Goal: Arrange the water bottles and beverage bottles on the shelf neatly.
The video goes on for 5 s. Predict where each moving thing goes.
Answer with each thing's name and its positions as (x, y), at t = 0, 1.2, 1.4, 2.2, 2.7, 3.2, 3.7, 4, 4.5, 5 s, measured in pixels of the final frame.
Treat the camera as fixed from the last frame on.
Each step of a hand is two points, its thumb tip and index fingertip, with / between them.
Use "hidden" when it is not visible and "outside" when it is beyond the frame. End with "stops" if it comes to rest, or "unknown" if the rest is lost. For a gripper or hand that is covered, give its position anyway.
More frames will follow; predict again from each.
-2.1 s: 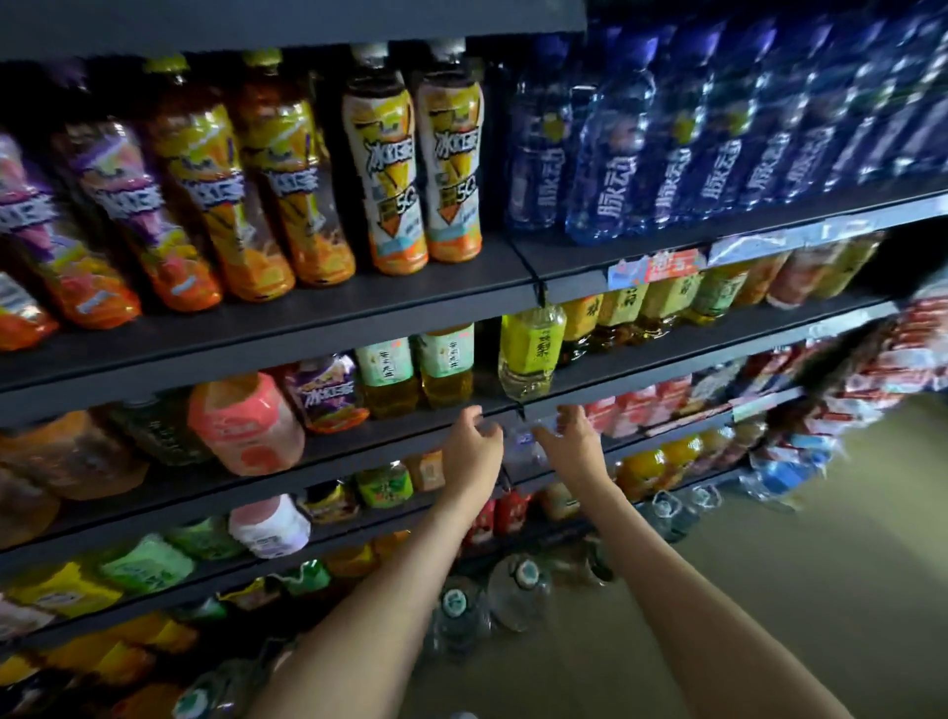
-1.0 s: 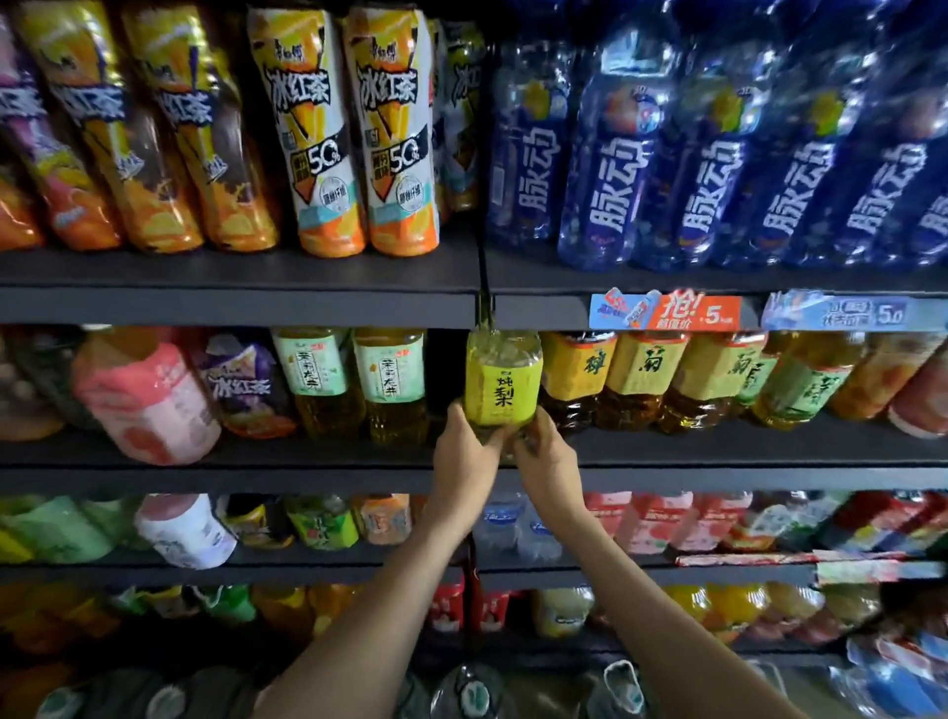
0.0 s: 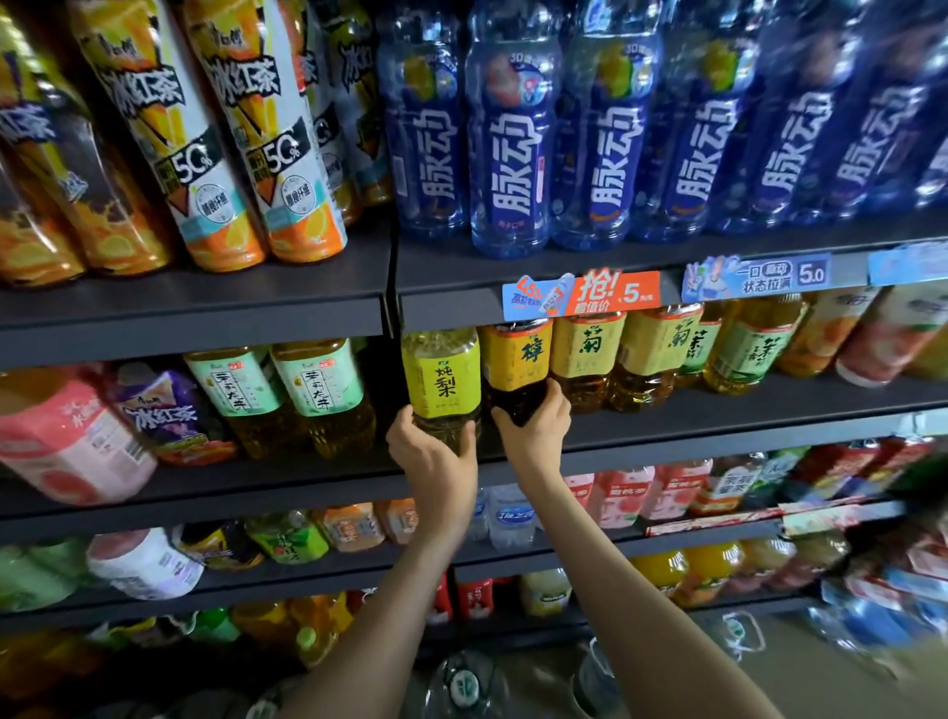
left hand: (474, 431)/(414, 411) (493, 396)/(513, 387) (499, 392)/(506, 384) (548, 465)/(526, 405) (723, 409)/(703, 354) (713, 394)/(690, 342) (702, 405)/(689, 360) (702, 406)/(692, 372) (744, 412)/(685, 381) (800, 377)/(738, 352)
right hand: (495, 412)/(546, 384) (510, 441)/(531, 383) (530, 428)/(531, 377) (588, 432)/(580, 395) (733, 425)/(718, 371) (723, 399)/(716, 349) (711, 406)/(698, 355) (718, 400)/(694, 364) (707, 403)/(697, 356) (749, 379)/(773, 353)

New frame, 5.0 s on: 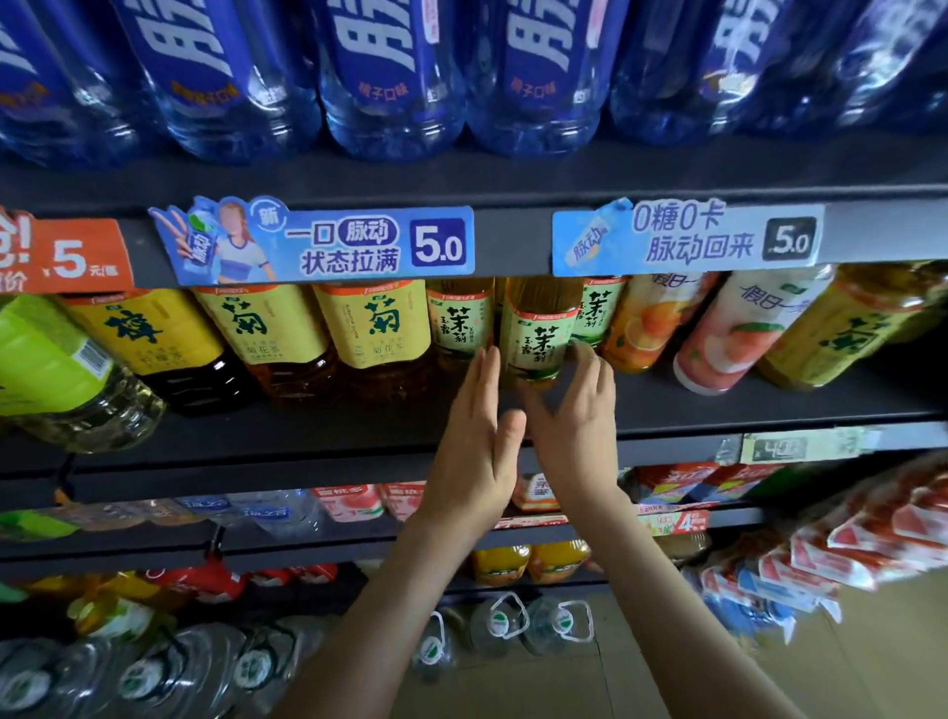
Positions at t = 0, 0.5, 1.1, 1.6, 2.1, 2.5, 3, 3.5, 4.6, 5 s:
white and pink peach drink bottle: (745, 328) (745, 328) (747, 313) (770, 316) (822, 323) (822, 323) (822, 323) (822, 323) hidden hidden
small yellow chrysanthemum tea bottle: (841, 326) (841, 326) (841, 326) (841, 326) (844, 321) (852, 309) (902, 326) (902, 326) hidden hidden
left hand: (522, 403)/(496, 347) (561, 406)/(517, 362) (660, 411)/(643, 371) (722, 403)/(712, 366) (828, 371)/(769, 318) (843, 354)/(783, 329) (846, 475)/(815, 441) (595, 590)/(567, 581) outside outside
right hand: (524, 381)/(567, 347) (578, 389)/(602, 361) (684, 358)/(735, 333) (725, 366)/(743, 336) (865, 406)/(872, 386) (891, 423)/(893, 402) (855, 489)/(857, 477) (644, 605)/(640, 580) outside outside

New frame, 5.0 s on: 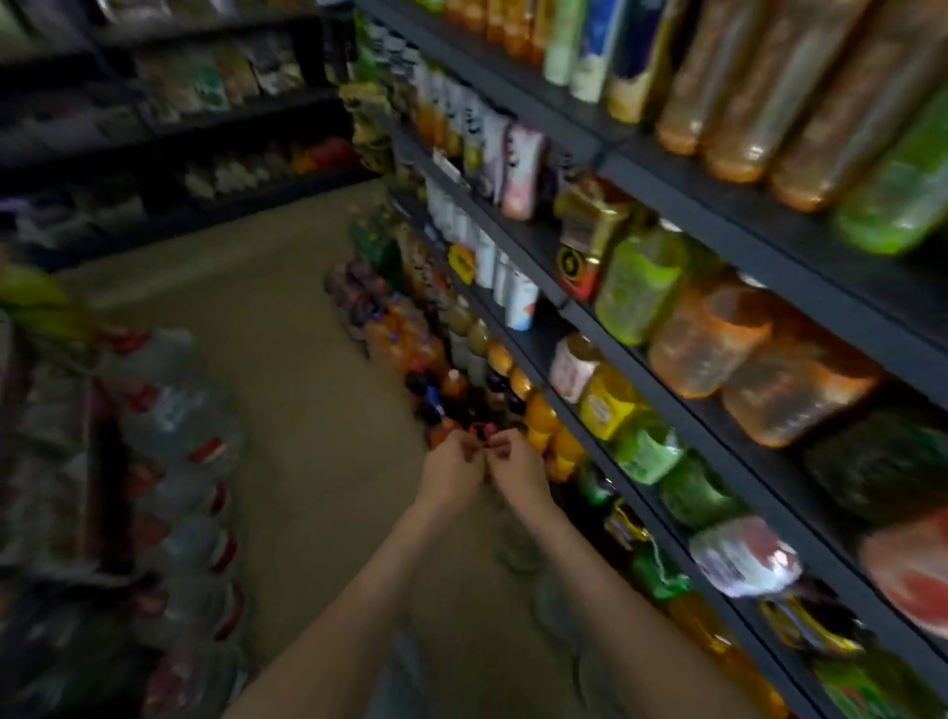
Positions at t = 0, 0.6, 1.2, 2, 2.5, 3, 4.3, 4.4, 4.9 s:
white and blue grapefruit electrolyte bottle: (521, 299) (521, 299) (521, 299) (521, 289) (517, 287) (506, 286) stops
green plum tea bottle: (647, 446) (647, 446) (647, 446) (647, 446) (647, 446) (647, 446) (634, 431) (634, 430) (623, 426)
left hand: (478, 456)/(478, 449) (383, 252)/(387, 258) (441, 260)/(446, 260) (478, 289)/(491, 284) (482, 291)/(499, 282) (490, 309)/(496, 306) (571, 404)/(591, 401) (577, 413)/(601, 406) (595, 445)/(614, 431)
right hand: (487, 452)/(485, 450) (401, 268)/(405, 269) (466, 287)/(482, 293) (491, 290)/(522, 294) (493, 291)/(525, 296) (507, 323)/(521, 322) (604, 423)/(649, 455) (603, 420)/(647, 453) (628, 480)/(657, 495)

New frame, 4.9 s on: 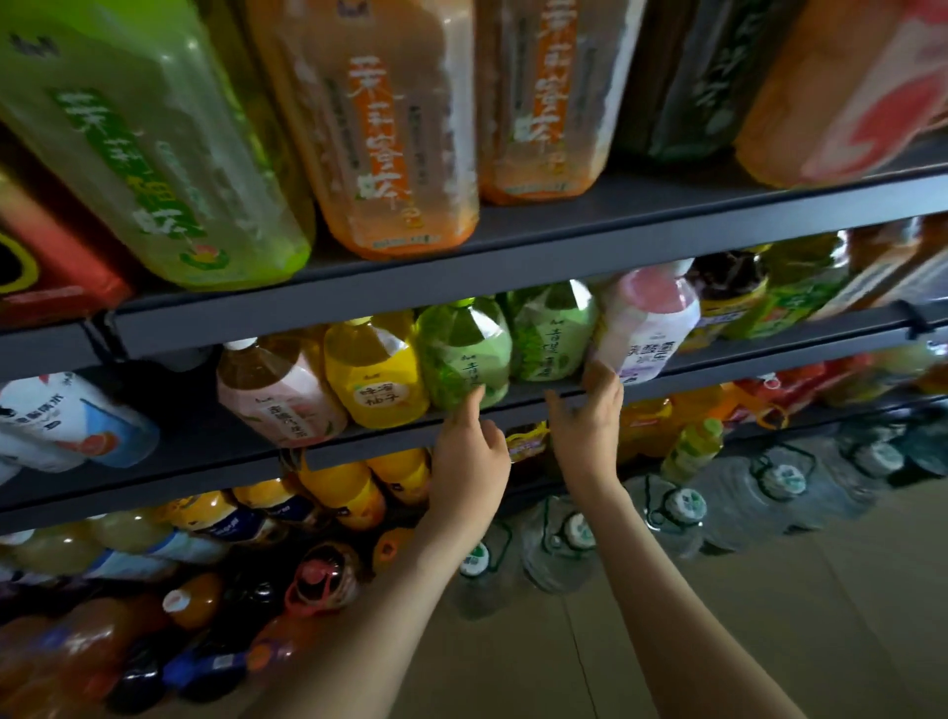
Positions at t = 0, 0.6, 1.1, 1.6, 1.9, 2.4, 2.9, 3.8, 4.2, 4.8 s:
pink and white yogurt drink bottle: (646, 322) (649, 324) (665, 313) (657, 318) (677, 309) (683, 307) (777, 313) (777, 313) hidden hidden
dark drink bottle with black and yellow label: (723, 293) (723, 293) (723, 293) (723, 293) (774, 285) (807, 270) outside outside hidden hidden
left hand: (490, 414)/(479, 374) (594, 396)/(582, 342) (654, 381)/(641, 309) (685, 414)/(674, 329) (690, 394)/(689, 308) (654, 348)/(670, 281) (812, 344)/(787, 312) unknown
right hand: (552, 394)/(586, 366) (622, 354)/(681, 330) (717, 353)/(786, 289) (729, 374)/(765, 297) (738, 314)/(805, 260) (707, 319)/(769, 278) (835, 339)/(842, 322) unknown

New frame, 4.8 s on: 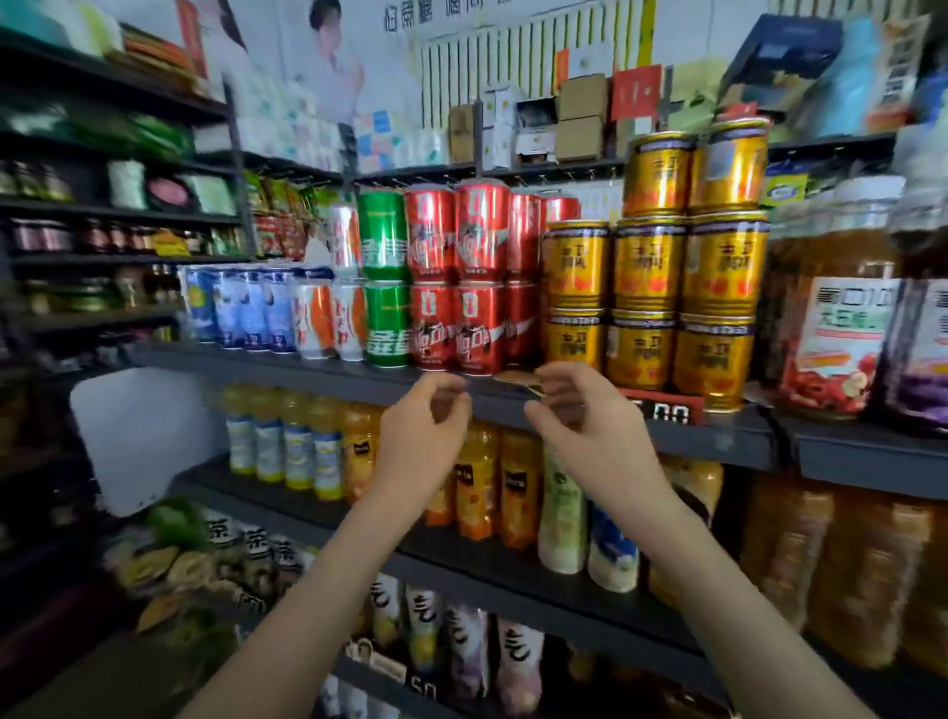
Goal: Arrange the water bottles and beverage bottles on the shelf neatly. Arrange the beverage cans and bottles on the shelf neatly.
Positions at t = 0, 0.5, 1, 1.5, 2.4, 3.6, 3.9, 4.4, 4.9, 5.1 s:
left hand: (465, 394)/(471, 384) (304, 362)/(305, 342) (302, 326)/(276, 290) (291, 315)/(275, 268) (231, 318)/(223, 300) (276, 322)/(239, 257) (290, 332)/(254, 264) (308, 333)/(304, 279) (309, 315)/(301, 261) (310, 318)/(305, 267)
right hand: (527, 399)/(531, 369) (348, 362)/(353, 322) (329, 337)/(334, 286) (327, 330)/(326, 282) (251, 304)/(264, 261) (288, 305)/(299, 275) (295, 304)/(302, 272) (340, 330)/(340, 279) (329, 323)/(340, 279) (324, 316)/(334, 269)

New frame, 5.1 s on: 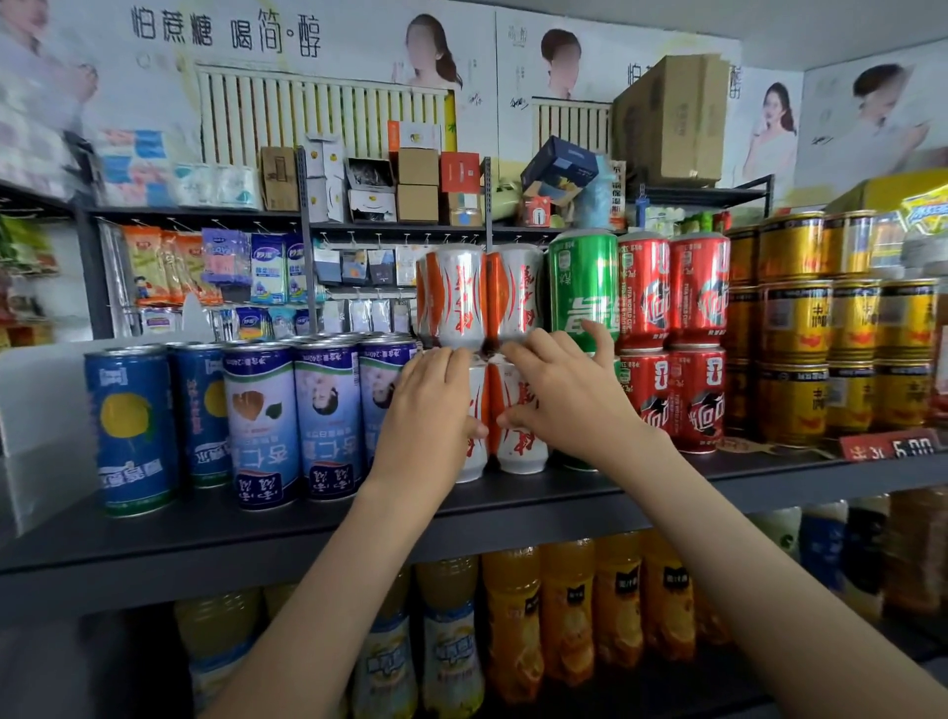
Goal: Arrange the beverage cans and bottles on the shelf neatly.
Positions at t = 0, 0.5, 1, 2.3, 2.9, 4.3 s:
left hand: (492, 417)/(469, 337) (528, 416)/(509, 363) (626, 422)/(579, 354) (618, 422)/(553, 388) (646, 422)/(571, 375) (859, 386)/(801, 333)
right hand: (496, 410)/(503, 338) (607, 410)/(639, 330) (688, 408)/(723, 366) (673, 414)/(710, 393) (682, 411)/(713, 387) (891, 386)/(905, 351)

